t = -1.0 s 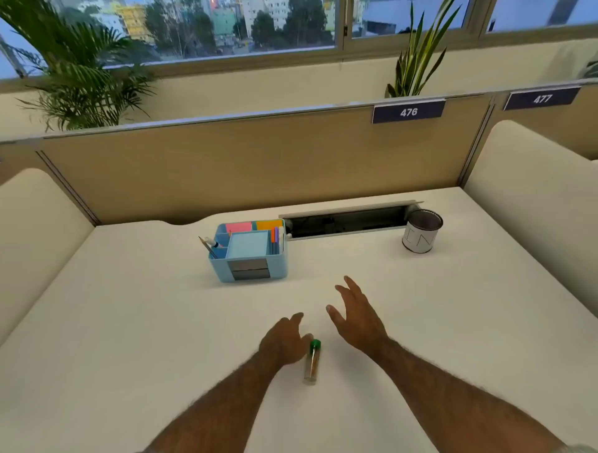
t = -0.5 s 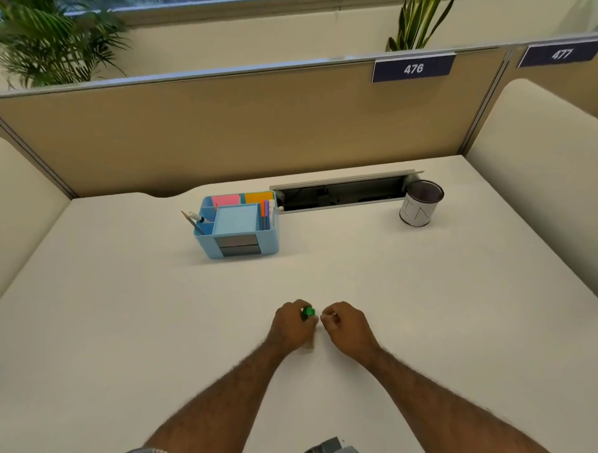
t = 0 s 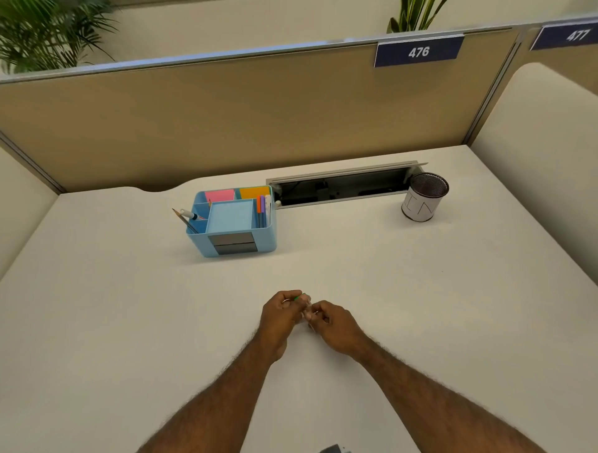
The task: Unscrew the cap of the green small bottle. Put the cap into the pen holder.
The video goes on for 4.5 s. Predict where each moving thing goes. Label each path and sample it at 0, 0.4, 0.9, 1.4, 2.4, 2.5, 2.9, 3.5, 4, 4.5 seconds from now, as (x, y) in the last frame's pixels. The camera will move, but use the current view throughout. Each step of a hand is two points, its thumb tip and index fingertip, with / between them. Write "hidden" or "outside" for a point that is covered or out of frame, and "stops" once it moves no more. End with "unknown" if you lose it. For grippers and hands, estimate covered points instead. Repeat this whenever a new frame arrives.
small clear bottle: (306, 313) (308, 302) hidden hidden (349, 247) (363, 228) (434, 168) (436, 178) (436, 172) (416, 183)
green bottle cap: (306, 303) (305, 295) (312, 279) (310, 278) (291, 271) stops
left hand: (307, 299)/(303, 296) (301, 293)/(302, 290) (318, 287)/(315, 270) (316, 283)/(311, 269) (289, 264)/(293, 271) (287, 263)/(292, 270) (283, 264)/(288, 269) (284, 265)/(288, 269) stops
right hand: (306, 312)/(308, 317) (305, 307)/(315, 318) (308, 290)/(304, 282) (309, 293)/(306, 284) (348, 263)/(344, 243) (360, 243)/(361, 222) (441, 178)/(447, 164) (445, 190)/(444, 179) (447, 182)/(446, 172) (413, 195)/(420, 180)

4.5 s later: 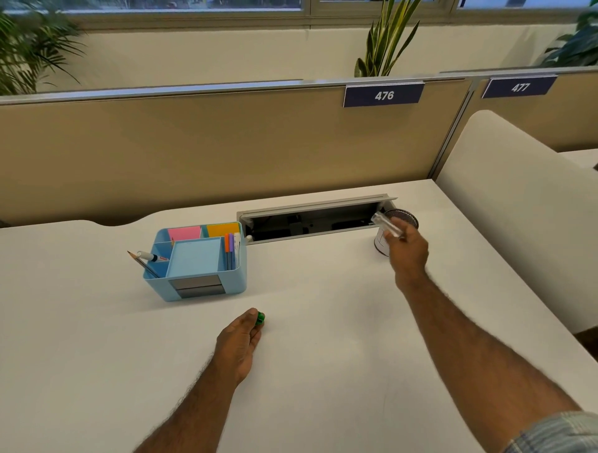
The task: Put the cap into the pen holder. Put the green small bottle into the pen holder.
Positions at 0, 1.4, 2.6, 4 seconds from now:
small clear bottle: (388, 224) (281, 329) (245, 304) (194, 254)
green bottle cap: (260, 319) (264, 321) (255, 305) (212, 250)
left hand: (256, 315)/(257, 312) (258, 319)/(259, 312) (247, 296)/(239, 287) (209, 284)/(193, 261)
right hand: (385, 235)/(391, 219) (276, 335)/(275, 317) (245, 324)/(254, 314) (234, 239)/(249, 224)

